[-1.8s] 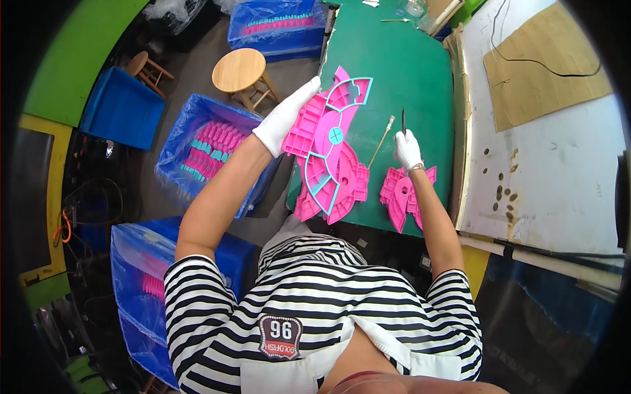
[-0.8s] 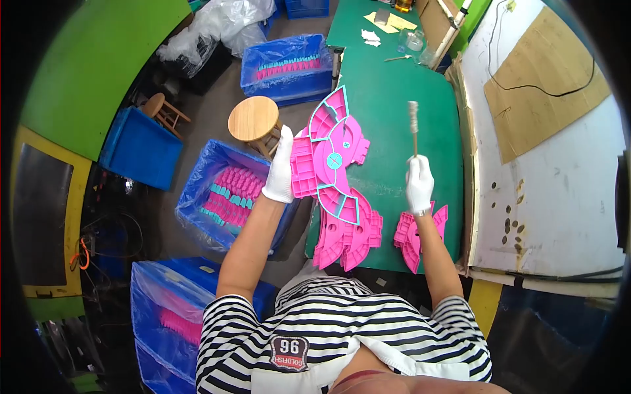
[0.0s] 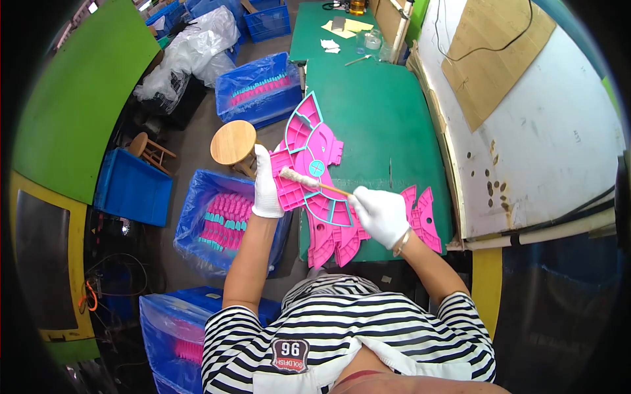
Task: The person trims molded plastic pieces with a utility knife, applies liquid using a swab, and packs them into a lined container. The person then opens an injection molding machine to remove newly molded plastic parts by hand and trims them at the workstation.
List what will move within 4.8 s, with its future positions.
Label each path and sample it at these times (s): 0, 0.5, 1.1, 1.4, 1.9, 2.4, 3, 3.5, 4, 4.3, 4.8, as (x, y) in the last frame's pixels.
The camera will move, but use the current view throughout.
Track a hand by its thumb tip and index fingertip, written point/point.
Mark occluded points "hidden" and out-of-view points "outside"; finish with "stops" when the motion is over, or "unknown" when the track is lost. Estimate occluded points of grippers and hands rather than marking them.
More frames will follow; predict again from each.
swab on a wooden stick: (319, 184) (371, 185) (437, 210) (435, 216) (430, 207) (428, 200) (402, 157) (386, 156) hidden hidden hidden
pink and teal molded piece: (308, 167) (319, 190) (371, 178) (415, 116) (424, 96) stops
left hand: (255, 151)/(300, 143) (273, 147)/(316, 145) (353, 160)/(358, 151) (395, 112)/(399, 110) (423, 91)/(423, 89) (423, 92)/(417, 87) (403, 84)/(402, 85) (349, 146)/(353, 144) (488, 315)/(485, 316) (488, 365)/(484, 367) outside
right hand: (356, 196)/(364, 200) (397, 201)/(408, 207) (453, 234)/(453, 240) (449, 236)/(449, 241) (437, 226)/(437, 228) (434, 218)/(435, 221) (410, 176)/(408, 183) (382, 176)/(386, 174) outside unknown

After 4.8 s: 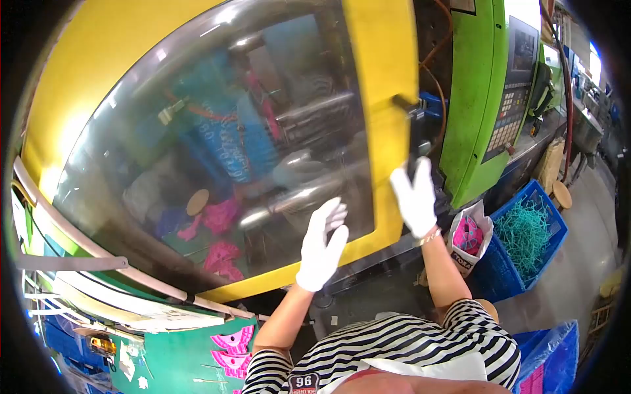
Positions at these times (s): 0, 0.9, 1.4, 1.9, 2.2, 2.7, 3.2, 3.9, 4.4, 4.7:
pink and teal molded piece: hidden (250, 83) (252, 79) (293, 66) (333, 128) (351, 263) (348, 322) outside outside outside
pink and teal molded piece: hidden (270, 121) (280, 129) (317, 120) (368, 135) (546, 207) (434, 303) (202, 363) (208, 377) (208, 387)
teal plastic runner: hidden (257, 106) (239, 110) (320, 73) (363, 124) (522, 202) hidden hidden hidden hidden
yellow-framed sliding machine door: (222, 148) (201, 232) stops
left hand: (344, 229)/(336, 203) (305, 197)/(289, 184) (269, 77)/(265, 77) (305, 63)/(299, 64) (354, 144)/(340, 137) (360, 269)/(358, 273) (336, 317)/(344, 323) outside outside outside
right hand: (397, 172)/(416, 157) (264, 91)/(264, 107) (272, 103)/(268, 109) (302, 112)/(299, 116) (358, 153)/(363, 158) (525, 219)/(539, 214) (459, 261)/(460, 254) (203, 372)/(201, 366) (203, 385)/(202, 381) outside/(207, 392)

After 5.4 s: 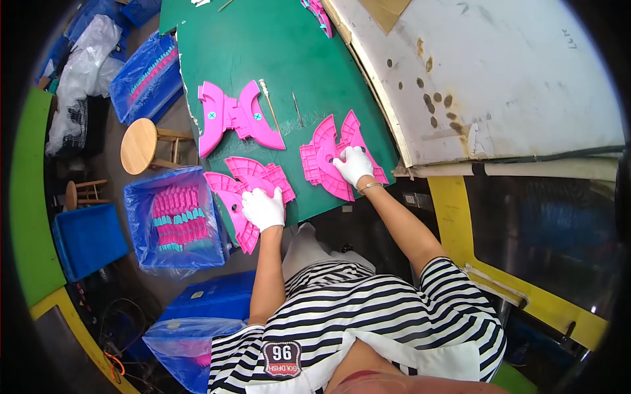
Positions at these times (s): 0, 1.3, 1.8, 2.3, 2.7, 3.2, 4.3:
plain pink molded piece: (262, 185) (479, 351) (547, 308) (549, 300) (547, 299) (549, 302) (550, 306)
plain pink molded piece: (325, 160) (427, 351) (442, 358) (455, 352) (458, 350) (501, 351) (570, 310)
left hand: (277, 190)/(261, 197) (485, 350)/(484, 349) (560, 302)/(555, 307) (561, 296)/(556, 299) (557, 300)/(549, 299) (555, 297)/(549, 298) (575, 303)/(571, 305)
right hand: (336, 160)/(344, 158) (428, 358)/(426, 357) (442, 366)/(439, 368) (455, 361)/(451, 363) (456, 359)/(453, 361) (498, 359)/(494, 360) (491, 367)/(489, 367)

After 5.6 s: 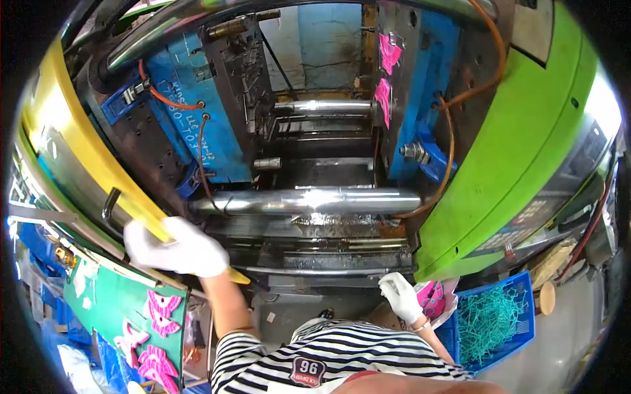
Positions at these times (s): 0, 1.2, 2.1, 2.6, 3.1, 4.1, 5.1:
utility knife: hidden hidden (140, 314) (140, 314) (142, 315) (141, 307) (120, 328)
pink and teal molded piece: (135, 335) (135, 335) (135, 335) (132, 335) (109, 328) (120, 357) (127, 365)
yellow-framed sliding machine door: (94, 187) (244, 228) (113, 259) stops
left hand: (173, 213)/(148, 212) (471, 256)/(456, 234) (300, 347)/(302, 329) (132, 341)/(131, 332) (113, 343)/(107, 334) (113, 365)/(115, 356) (116, 369)/(124, 360)
right hand: (384, 286)/(383, 284) (404, 331)/(400, 333) (255, 339)/(258, 341) (162, 338)/(166, 338) (132, 318)/(133, 313) (126, 314)/(131, 320) (104, 332)/(102, 329)

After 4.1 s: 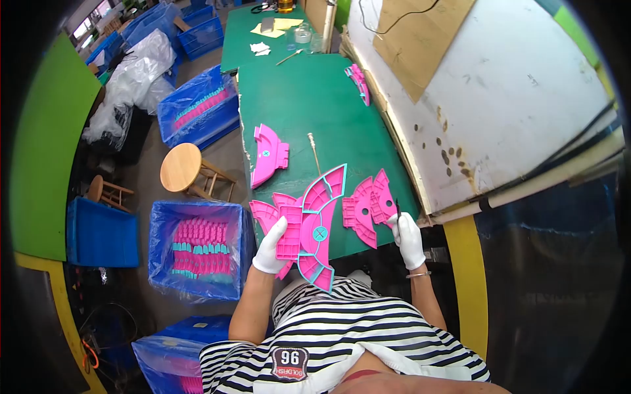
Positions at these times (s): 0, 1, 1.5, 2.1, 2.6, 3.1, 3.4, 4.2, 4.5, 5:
utility knife: (397, 210) (374, 215) (369, 213) (373, 201) (358, 183) (379, 190) (384, 190) (379, 193) (358, 174) (351, 171)
pink and teal molded piece: (313, 229) (318, 259) (318, 263) (320, 265) (316, 261) (294, 227) (294, 229) (295, 235) (299, 236) (304, 236)
left hand: (278, 218)/(297, 208) (293, 247)/(310, 235) (296, 242)/(314, 247) (299, 242)/(319, 248) (293, 236)/(314, 232) (261, 202)/(283, 191) unknown
right hand: (401, 216)/(391, 221) (385, 225)/(390, 219) (382, 225)/(390, 218) (364, 224)/(376, 211) (356, 222)/(360, 211) (365, 215)/(367, 208) (368, 215)/(369, 212) (359, 213)/(365, 218) (333, 196)/(338, 191) (331, 187)/(338, 196)

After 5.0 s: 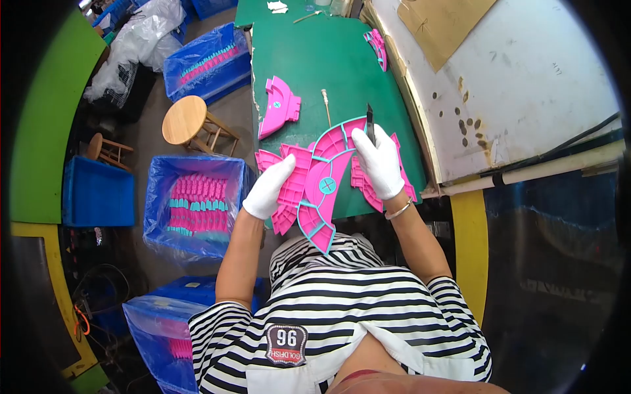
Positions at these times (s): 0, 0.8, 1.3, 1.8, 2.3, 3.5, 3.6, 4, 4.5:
utility knife: (371, 124) (354, 151) (348, 183) (346, 180) (341, 187) (347, 122) (341, 137) (342, 131) (345, 122)
pink and teal molded piece: (319, 182) (325, 173) (318, 162) (315, 162) (312, 161) (329, 82) (338, 65) (356, 58) (365, 51)
left hand: (294, 159)/(310, 159) (308, 153)/(312, 157) (300, 142)/(302, 143) (296, 143)/(303, 141) (274, 136)/(297, 134) (307, 67)/(322, 69) (312, 55)/(328, 55) (333, 41)/(344, 44) (367, 35)/(354, 40)
right hand: (354, 133)/(359, 144) (343, 153)/(345, 164) (333, 183)/(339, 193) (331, 184)/(334, 193) (329, 186)/(335, 192) (339, 133)/(350, 131) stops

